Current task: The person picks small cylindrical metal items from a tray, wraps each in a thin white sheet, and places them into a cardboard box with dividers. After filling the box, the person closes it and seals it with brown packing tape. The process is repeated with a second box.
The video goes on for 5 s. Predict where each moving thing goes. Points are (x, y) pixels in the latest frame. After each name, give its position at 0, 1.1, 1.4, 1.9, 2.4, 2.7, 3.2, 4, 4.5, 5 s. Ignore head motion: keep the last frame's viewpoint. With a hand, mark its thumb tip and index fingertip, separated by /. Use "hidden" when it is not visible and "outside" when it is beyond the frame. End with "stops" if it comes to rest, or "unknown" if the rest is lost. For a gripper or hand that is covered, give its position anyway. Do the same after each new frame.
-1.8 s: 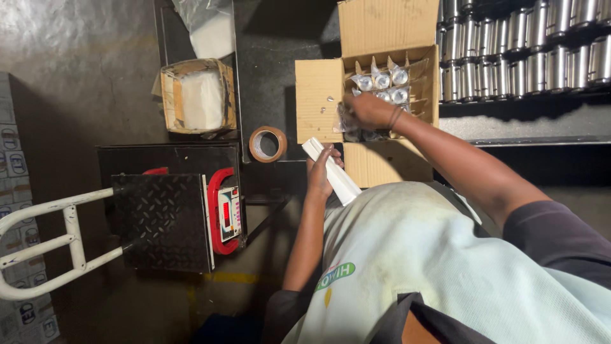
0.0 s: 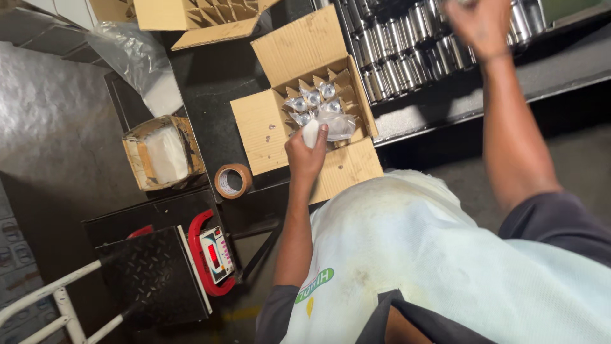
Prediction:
stack of white plastic sleeves: (311, 132) (297, 183) (296, 168) (318, 135) (313, 135) (313, 129) (303, 181) (298, 167) (329, 152) (310, 133)
metal cylinder: (462, 5) (291, 111) (293, 124) stops
metal cylinder: hidden hidden hidden hidden hidden (369, 115) (333, 134) (288, 108) stops
clear plastic sleeve: (337, 124) (292, 115) hidden hidden hidden hidden hidden hidden hidden hidden
clear plastic sleeve: hidden hidden hidden (340, 160) (333, 130) (335, 123) (318, 140) hidden hidden hidden
clear plastic sleeve: hidden hidden hidden hidden hidden hidden hidden hidden (348, 147) (336, 126)
left hand: (326, 125)/(320, 132) (287, 159)/(291, 157) (287, 150)/(290, 141) (338, 128)/(333, 128) (326, 127)/(320, 133) (328, 122)/(326, 124) (289, 152)/(295, 156) (290, 154)/(293, 143) (341, 131)/(334, 129) (324, 127)/(317, 133)
right hand: (440, 3)/(457, 22) (290, 123)/(289, 103) (295, 141)/(296, 132) (336, 141)/(327, 118) unknown

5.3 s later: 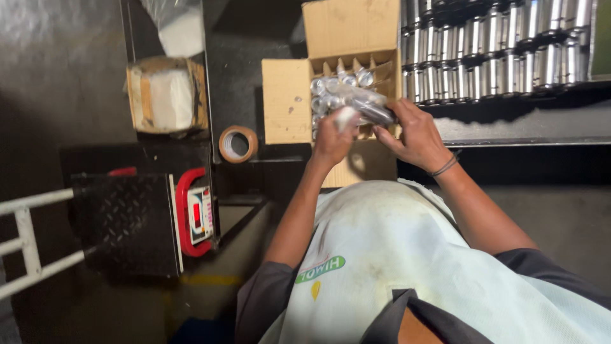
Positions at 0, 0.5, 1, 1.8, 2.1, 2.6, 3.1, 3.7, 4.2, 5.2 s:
stack of white plastic sleeves: (345, 118) (303, 162) (316, 149) (333, 114) (344, 117) (360, 125) (299, 163) (317, 154) (324, 150) (330, 113)
metal cylinder: (372, 111) (364, 90) (318, 71) stops
metal cylinder: hidden hidden hidden (493, 31) (492, 39) (373, 107) (392, 112) (334, 79) (332, 69) (332, 69)
clear plastic sleeve: (358, 97) (350, 78) hidden hidden hidden hidden hidden hidden hidden hidden
clear plastic sleeve: hidden hidden hidden (355, 125) (368, 127) (345, 107) (359, 117) (328, 70) hidden hidden
left hand: (361, 117)/(362, 117) (296, 129)/(299, 136) (316, 131)/(319, 122) (346, 116)/(337, 115) (359, 114)/(351, 116) (362, 120)/(364, 120) (297, 132)/(297, 137) (320, 134)/(323, 126) (328, 131)/(330, 123) (347, 111)/(337, 119)
right hand: (386, 122)/(387, 111) (360, 100)/(364, 83) (332, 119)/(335, 108) (454, 51)/(493, 29) (450, 50)/(466, 65) (372, 125)/(370, 103) (388, 122)/(381, 100) (329, 85)/(334, 60) (342, 116)/(347, 112) (432, 60)/(425, 68)

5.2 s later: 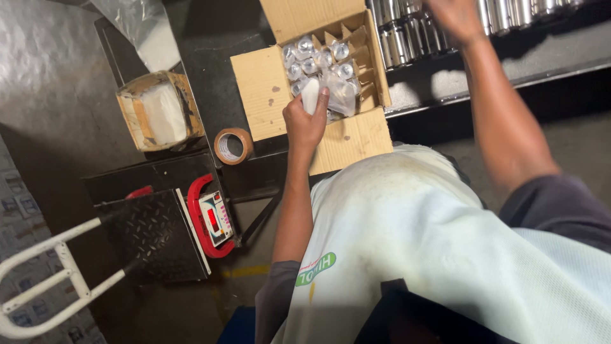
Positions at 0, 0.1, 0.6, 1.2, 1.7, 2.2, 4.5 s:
stack of white plastic sleeves: (310, 96) (309, 94) (309, 126) (308, 137) (342, 93) (328, 96) (329, 100)
metal cylinder: hidden (383, 46) (355, 99) (323, 40) stops
clear plastic sleeve: hidden hidden hidden hidden (358, 101) (354, 88) hidden
left hand: (326, 89)/(320, 100) (325, 87)/(321, 97) (302, 99)/(309, 101) (313, 113)/(315, 105) (353, 94)/(342, 92) (343, 91)/(336, 97) (343, 93)/(336, 103)
right hand: (408, 10)/(405, 20) (399, 36)/(395, 50) (348, 104)/(341, 88) (330, 74)/(328, 56) (366, 103)/(365, 75) unknown

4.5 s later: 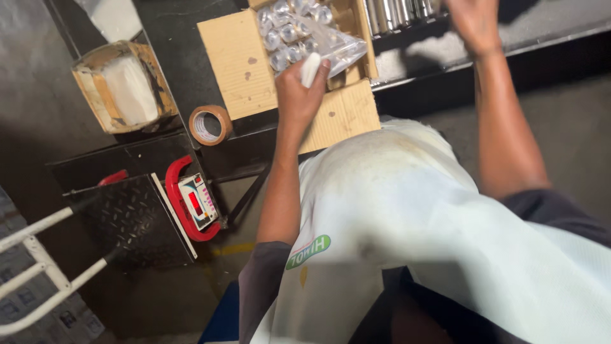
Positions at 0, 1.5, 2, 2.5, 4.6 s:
stack of white plastic sleeves: (310, 70) (309, 102) (341, 83) (320, 63) (317, 70)
clear plastic sleeve: hidden hidden (366, 85) (355, 53) hidden
left hand: (326, 62)/(318, 73) (306, 82)/(314, 72) (359, 66)/(354, 60) (336, 62)/(328, 62) (334, 64)/(327, 63)
right hand: (429, 5)/(427, 15) (336, 88)/(340, 70) (368, 83)/(365, 40) (466, 11)/outside (453, 4)/(450, 12)

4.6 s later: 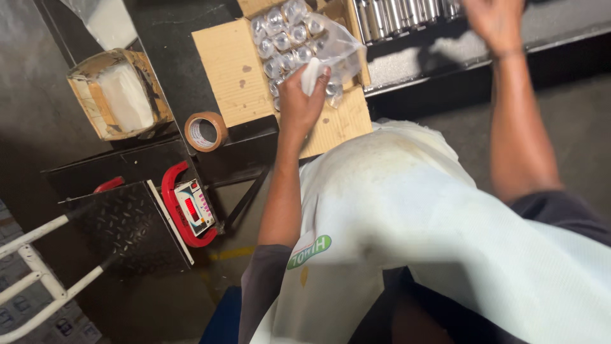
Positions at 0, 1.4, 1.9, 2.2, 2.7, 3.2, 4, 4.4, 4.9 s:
stack of white plastic sleeves: (310, 76) (293, 108) (331, 85) (298, 76) (359, 83) (303, 115) (344, 69) (310, 74) (353, 83)
metal cylinder: hidden hidden hidden hidden (375, 77) (361, 78) hidden hidden hidden
clear plastic sleeve: hidden hidden (354, 100) (332, 74) (329, 72) (364, 85) hidden hidden hidden
clear plastic sleeve: hidden hidden hidden hidden hidden hidden (377, 69) (344, 77) (331, 70)
left hand: (327, 70)/(320, 70) (293, 87)/(293, 76) (354, 74)/(338, 72) (315, 72)/(310, 76) (353, 83)/(356, 77) (302, 85)/(307, 85) (349, 69)/(345, 65) (328, 71)/(321, 75) (356, 85)/(359, 77)
right hand: (443, 10)/(441, 18) (314, 38)/(317, 31) (352, 91)/(348, 56) unknown

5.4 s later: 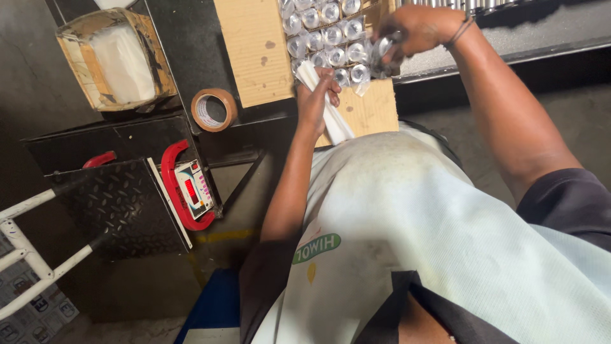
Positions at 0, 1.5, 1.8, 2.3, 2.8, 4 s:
stack of white plastic sleeves: (325, 103) (352, 55) (384, 77) (324, 99) (327, 103) (353, 57)
metal cylinder: hidden hidden (403, 66) (377, 25) (372, 27) hidden
clear plastic sleeve: hidden (384, 47) (367, 50) (371, 28) hidden hidden
left hand: (330, 74)/(332, 76) (368, 52)/(358, 49) (381, 71)/(383, 52) (330, 64)/(333, 70) (339, 83)/(340, 78) (369, 49)/(361, 50)

